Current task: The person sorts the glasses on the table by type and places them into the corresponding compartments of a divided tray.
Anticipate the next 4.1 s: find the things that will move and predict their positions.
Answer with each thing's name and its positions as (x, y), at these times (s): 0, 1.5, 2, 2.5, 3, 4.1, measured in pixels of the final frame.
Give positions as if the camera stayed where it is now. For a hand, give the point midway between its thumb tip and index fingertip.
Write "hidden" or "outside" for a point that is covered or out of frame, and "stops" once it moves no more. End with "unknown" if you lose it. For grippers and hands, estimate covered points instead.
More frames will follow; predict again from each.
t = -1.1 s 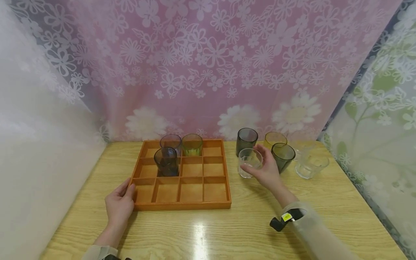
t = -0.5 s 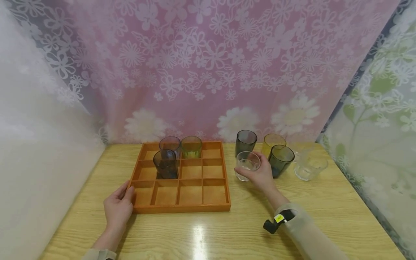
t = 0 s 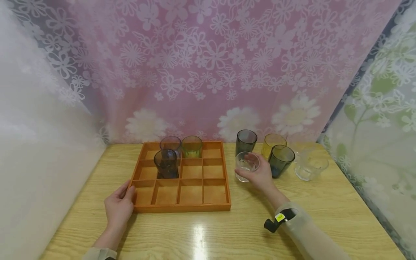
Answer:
clear glass tumbler: (246, 167) (232, 164) (220, 164) (202, 169) (187, 172) (167, 182)
right hand: (245, 162) (231, 159) (218, 160) (200, 166) (185, 170) (164, 182)

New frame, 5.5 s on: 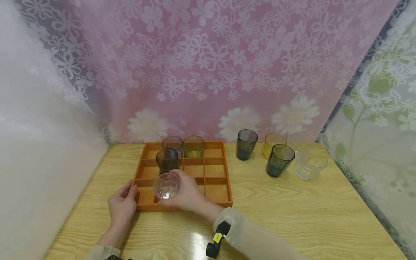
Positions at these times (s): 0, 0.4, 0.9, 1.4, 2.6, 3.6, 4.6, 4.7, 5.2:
right hand: (168, 187) (171, 186) (182, 185) (205, 177) (262, 172) (289, 171) (278, 156) stops

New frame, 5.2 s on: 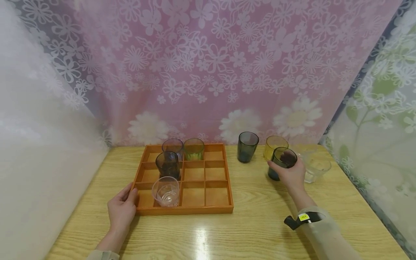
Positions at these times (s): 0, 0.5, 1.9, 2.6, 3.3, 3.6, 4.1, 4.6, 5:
dark green glass tumbler: (282, 163) (283, 163) (240, 159) (214, 158) (195, 158) (192, 161) (192, 164) stops
right hand: (279, 156) (279, 157) (236, 156) (209, 155) (192, 155) (189, 158) (189, 162) (192, 163) (197, 162)

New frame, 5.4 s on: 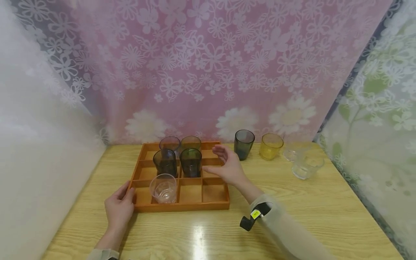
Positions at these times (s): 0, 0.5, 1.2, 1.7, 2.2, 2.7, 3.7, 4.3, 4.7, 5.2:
clear glass tumbler: (307, 165) (307, 165) (307, 165) (307, 165) (307, 165) (307, 165) (307, 166) (306, 166) (302, 165) (285, 167)
right hand: (213, 156) (235, 156) (263, 156) (285, 156) (306, 153) (317, 153) (307, 158) (305, 159) (300, 158) (281, 160)

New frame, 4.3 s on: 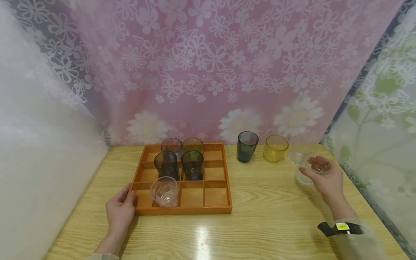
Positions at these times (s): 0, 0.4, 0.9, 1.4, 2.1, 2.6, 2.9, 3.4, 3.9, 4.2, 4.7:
clear glass tumbler: (313, 170) (309, 169) (291, 171) (264, 173) (233, 174) (217, 177) (205, 180) (192, 185) (190, 189) stops
right hand: (311, 161) (306, 161) (286, 163) (260, 167) (231, 170) (215, 173) (204, 177) (191, 183) (188, 188) (189, 190) (195, 188)

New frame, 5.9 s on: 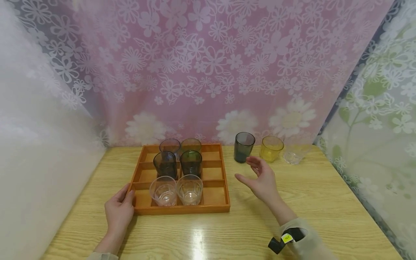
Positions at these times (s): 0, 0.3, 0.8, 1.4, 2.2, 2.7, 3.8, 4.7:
dark gray-blue glass tumbler: (244, 147) (244, 147) (244, 147) (245, 149) (245, 149) (246, 151) (222, 159) (215, 167)
right hand: (246, 166) (251, 159) (250, 151) (246, 145) (244, 142) (245, 145) (218, 156) (213, 165)

